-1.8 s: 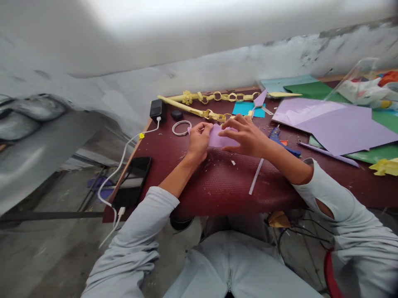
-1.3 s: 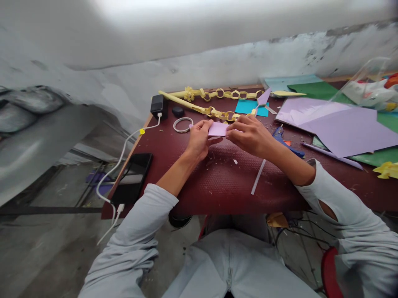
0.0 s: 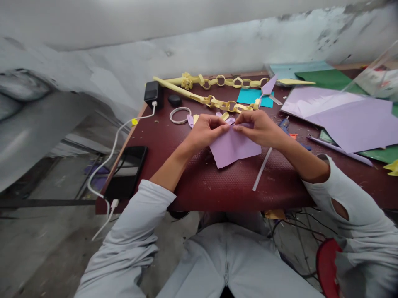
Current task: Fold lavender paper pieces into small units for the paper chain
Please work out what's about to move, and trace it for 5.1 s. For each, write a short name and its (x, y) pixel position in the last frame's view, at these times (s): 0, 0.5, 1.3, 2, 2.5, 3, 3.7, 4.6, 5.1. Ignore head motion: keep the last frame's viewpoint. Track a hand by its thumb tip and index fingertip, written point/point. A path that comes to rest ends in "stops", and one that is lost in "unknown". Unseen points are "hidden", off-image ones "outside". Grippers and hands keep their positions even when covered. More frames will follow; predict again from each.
lavender paper piece: (234, 147) (236, 152) (230, 132) (231, 129) (208, 121) (223, 127) (229, 125) (234, 123) (236, 124)
lavender paper rectangle: hidden hidden hidden hidden (263, 104) (296, 101) stops
left hand: (234, 126)/(229, 129) (233, 131)/(232, 136) (224, 113)/(219, 117) (220, 109)/(215, 120) (199, 103)/(199, 113) (219, 109)/(218, 117) (229, 109)/(235, 119) (234, 121)/(230, 114) (235, 122)/(233, 115)
right hand: (232, 128)/(234, 129) (234, 132)/(234, 134) (236, 121)/(239, 122) (235, 118)/(243, 120) (260, 92)/(265, 97) unknown

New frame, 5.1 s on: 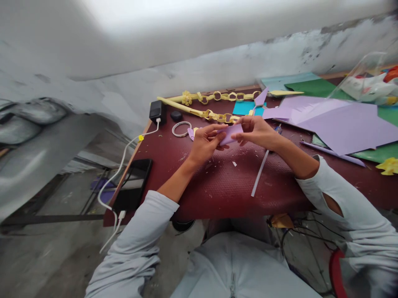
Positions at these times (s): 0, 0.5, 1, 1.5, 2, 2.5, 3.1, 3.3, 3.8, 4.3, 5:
left hand: (230, 133)/(228, 127) (231, 136)/(230, 128) (230, 136)/(230, 127) (231, 138)/(232, 129) (234, 141)/(233, 130) (236, 147)/(233, 130) (236, 146)/(233, 126) (236, 147)/(235, 129) (236, 148)/(235, 131) (236, 151)/(235, 131) (233, 147)/(231, 126)
right hand: (230, 137)/(234, 132) (230, 144)/(233, 139) (230, 145)/(232, 140) (231, 147)/(231, 141) (231, 147)/(231, 141) (232, 146)/(234, 141) (232, 146)/(234, 141) (232, 146)/(234, 142) (232, 147)/(233, 142) (235, 150)/(234, 139) (240, 141)/(239, 134)

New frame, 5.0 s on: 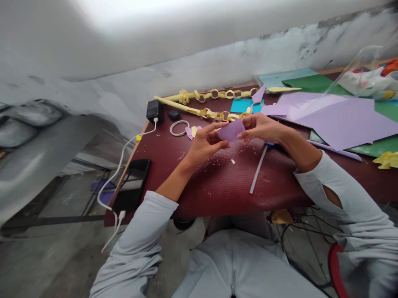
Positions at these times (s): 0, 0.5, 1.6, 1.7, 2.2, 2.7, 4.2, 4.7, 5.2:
lavender paper piece: (231, 131) (233, 131) (234, 136) (234, 136) (235, 137) (234, 132) (231, 143) (229, 140) (232, 144)
left hand: (231, 145)/(229, 123) (234, 144)/(232, 123) (233, 144)/(232, 127) (233, 145)/(233, 128) (232, 146)/(233, 129) (235, 146)/(233, 127) (231, 134)/(224, 137) (227, 132)/(221, 136) (231, 137)/(227, 138)
right hand: (237, 138)/(237, 132) (232, 145)/(234, 142) (234, 132)/(243, 138) (234, 131)/(244, 137) (233, 131)/(244, 138) (232, 146)/(236, 143) (227, 136)/(230, 136) (234, 129)/(236, 127) (229, 136)/(231, 137)

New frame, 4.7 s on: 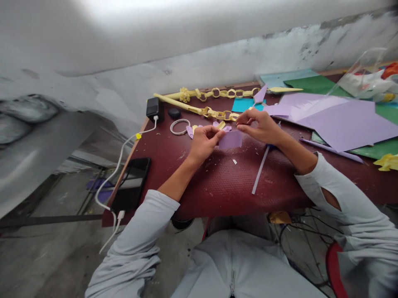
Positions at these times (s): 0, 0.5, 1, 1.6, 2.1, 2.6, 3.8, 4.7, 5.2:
lavender paper piece: (231, 139) (234, 144) (223, 133) (222, 131) (228, 129) (234, 131) (232, 146) (228, 140) (228, 137)
left hand: (229, 131)/(223, 135) (234, 136)/(229, 137) (218, 126)/(212, 129) (214, 125)/(208, 128) (228, 126)/(224, 124) (230, 129)/(227, 122) (229, 134)/(227, 136) (229, 129)/(225, 132) (226, 127)/(225, 128)
right hand: (236, 128)/(238, 127) (231, 136)/(233, 136) (241, 125)/(242, 125) (236, 131)/(235, 126) (229, 129)/(238, 131) (230, 129)/(239, 132) (230, 135)/(231, 135) (227, 131)/(231, 133) (226, 130)/(233, 134)

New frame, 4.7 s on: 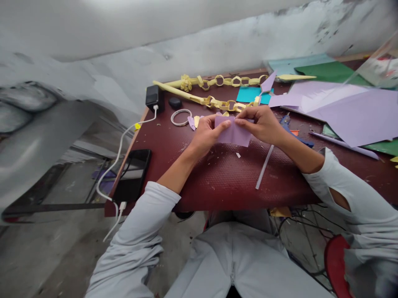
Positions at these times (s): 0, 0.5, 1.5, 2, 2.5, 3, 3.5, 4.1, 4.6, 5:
lavender paper piece: (233, 132) (232, 129) (207, 107) (229, 120) (231, 126) (237, 121) (237, 124) (237, 125) (240, 127) (242, 125)
small lavender paper rectangle: hidden hidden (246, 119) (244, 136) stops
left hand: (234, 120)/(230, 123) (231, 118)/(229, 119) (215, 115)/(212, 115) (231, 125)/(230, 126) (236, 122)/(236, 124) (236, 125)/(236, 118) (237, 130)/(236, 119) (240, 133)/(240, 124) (240, 138)/(240, 125) (240, 134)/(239, 122)
right hand: (232, 122)/(236, 125) (231, 121)/(238, 126) (241, 122)/(240, 108) (237, 127)/(238, 127) (236, 127)/(240, 127) (237, 123)/(241, 114) (237, 122)/(241, 118) (236, 130)/(238, 125) (235, 136)/(239, 125) (235, 135)/(242, 118)

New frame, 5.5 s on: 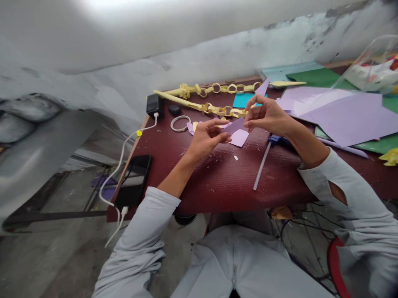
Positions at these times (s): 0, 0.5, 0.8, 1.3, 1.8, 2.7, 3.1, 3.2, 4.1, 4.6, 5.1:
left hand: (235, 135)/(231, 123) (238, 138)/(235, 127) (237, 137)/(235, 127) (235, 137)/(233, 126) (235, 137)/(233, 129) (230, 133)/(227, 125) (239, 136)/(236, 127) (238, 137)/(237, 127) (237, 134)/(234, 124) (233, 133)/(228, 118) (226, 120)/(221, 118)
right hand: (242, 129)/(247, 112) (233, 138)/(232, 120) (233, 137)/(232, 122) (234, 131)/(240, 131) (234, 132)/(242, 133) (242, 127)/(254, 127) (231, 139)/(238, 138) (231, 139)/(239, 137) (232, 136)/(237, 133) (238, 123)/(241, 119) (233, 126)/(242, 125)

